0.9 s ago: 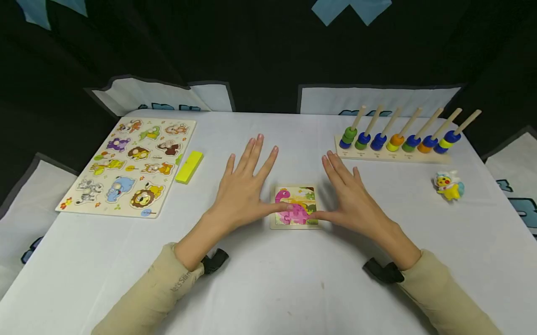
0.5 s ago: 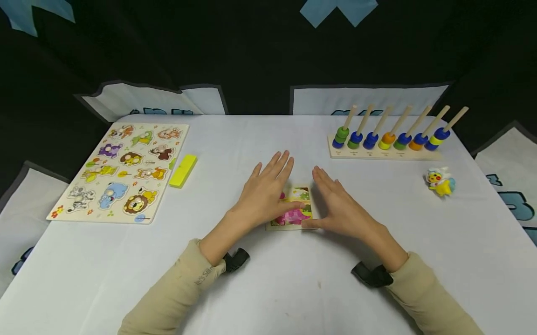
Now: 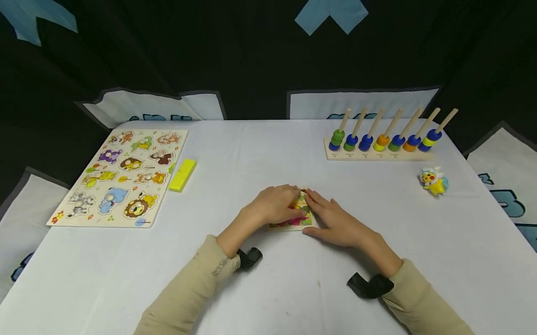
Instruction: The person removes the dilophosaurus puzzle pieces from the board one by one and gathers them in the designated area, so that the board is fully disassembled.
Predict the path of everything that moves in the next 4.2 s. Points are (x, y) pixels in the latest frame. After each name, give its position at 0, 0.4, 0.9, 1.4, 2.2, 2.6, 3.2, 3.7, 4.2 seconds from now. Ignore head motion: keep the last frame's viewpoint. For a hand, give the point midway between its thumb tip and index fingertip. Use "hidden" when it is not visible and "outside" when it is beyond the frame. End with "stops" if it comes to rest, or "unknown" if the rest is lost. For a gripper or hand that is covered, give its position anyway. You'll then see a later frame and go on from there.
left hand: (296, 205) (291, 212) (293, 198) (296, 202) (297, 202) (297, 201) (301, 200) (302, 191) (297, 189)

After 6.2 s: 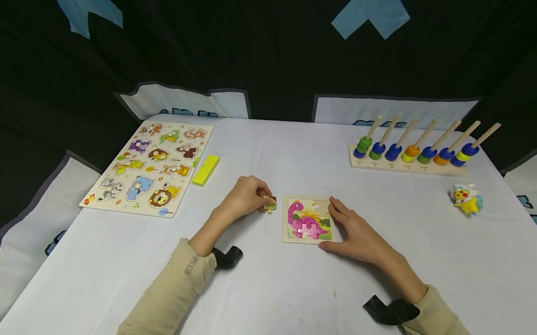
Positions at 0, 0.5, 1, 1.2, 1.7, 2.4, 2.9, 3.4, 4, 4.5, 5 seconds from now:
left hand: (267, 201) (265, 200) (264, 200) (272, 195) (303, 199) (307, 208) (303, 208) (304, 207) stops

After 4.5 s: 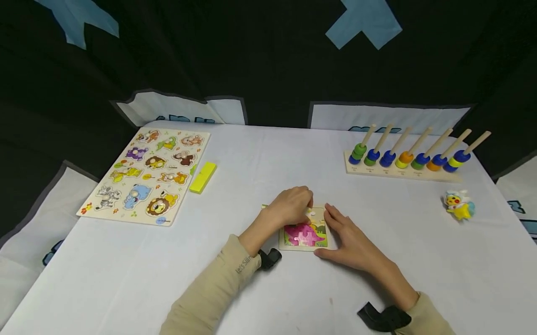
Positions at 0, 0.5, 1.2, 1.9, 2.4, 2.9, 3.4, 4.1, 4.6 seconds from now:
cream puzzle piece with pink tip: hidden (310, 211) (308, 212) (306, 210) (306, 211) (304, 206) (286, 190) (238, 201) (243, 204)
left hand: (302, 216) (304, 212) (301, 214) (297, 211) (296, 211) (292, 209) (279, 192) (233, 199) (235, 203)

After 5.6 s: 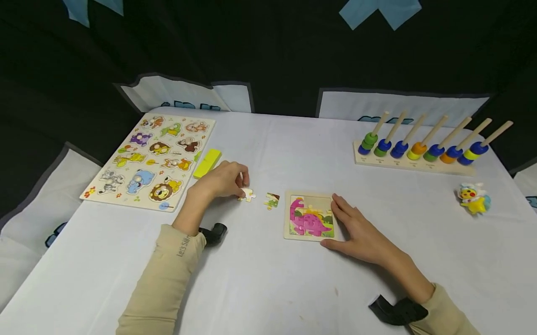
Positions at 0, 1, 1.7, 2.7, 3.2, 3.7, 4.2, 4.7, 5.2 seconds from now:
pink dinosaur head puzzle piece: (297, 203) (297, 203) (300, 203) (308, 201) (312, 193) (296, 180) (266, 168) (224, 174) (216, 189)
left hand: (239, 191) (279, 191) (293, 204) (304, 204) (309, 192) (291, 179) (260, 166) (221, 172) (214, 184)

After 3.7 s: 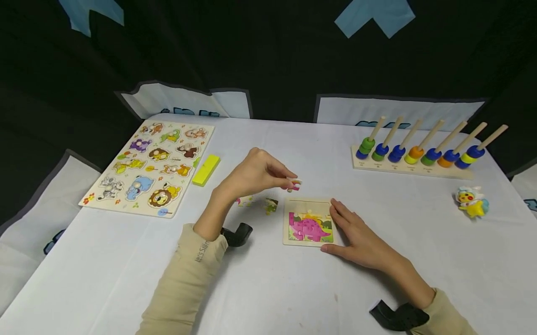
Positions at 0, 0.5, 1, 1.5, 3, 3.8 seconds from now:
pink dinosaur head puzzle piece: (294, 184) (264, 172) (223, 179) (215, 194) (219, 200) (220, 201)
left hand: (289, 183) (259, 170) (220, 177) (212, 189) (214, 196) (214, 196)

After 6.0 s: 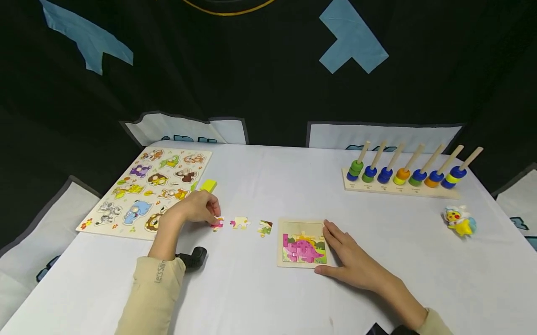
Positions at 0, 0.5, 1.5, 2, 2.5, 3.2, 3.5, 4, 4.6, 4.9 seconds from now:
green and yellow edge puzzle piece: (318, 244) (318, 244) (318, 244) (321, 242) (324, 237) (291, 214) (269, 234) (265, 238) stops
left hand: (212, 218) (263, 213) (307, 240) (304, 240) (315, 238) (287, 212) (264, 230) (258, 235) stops

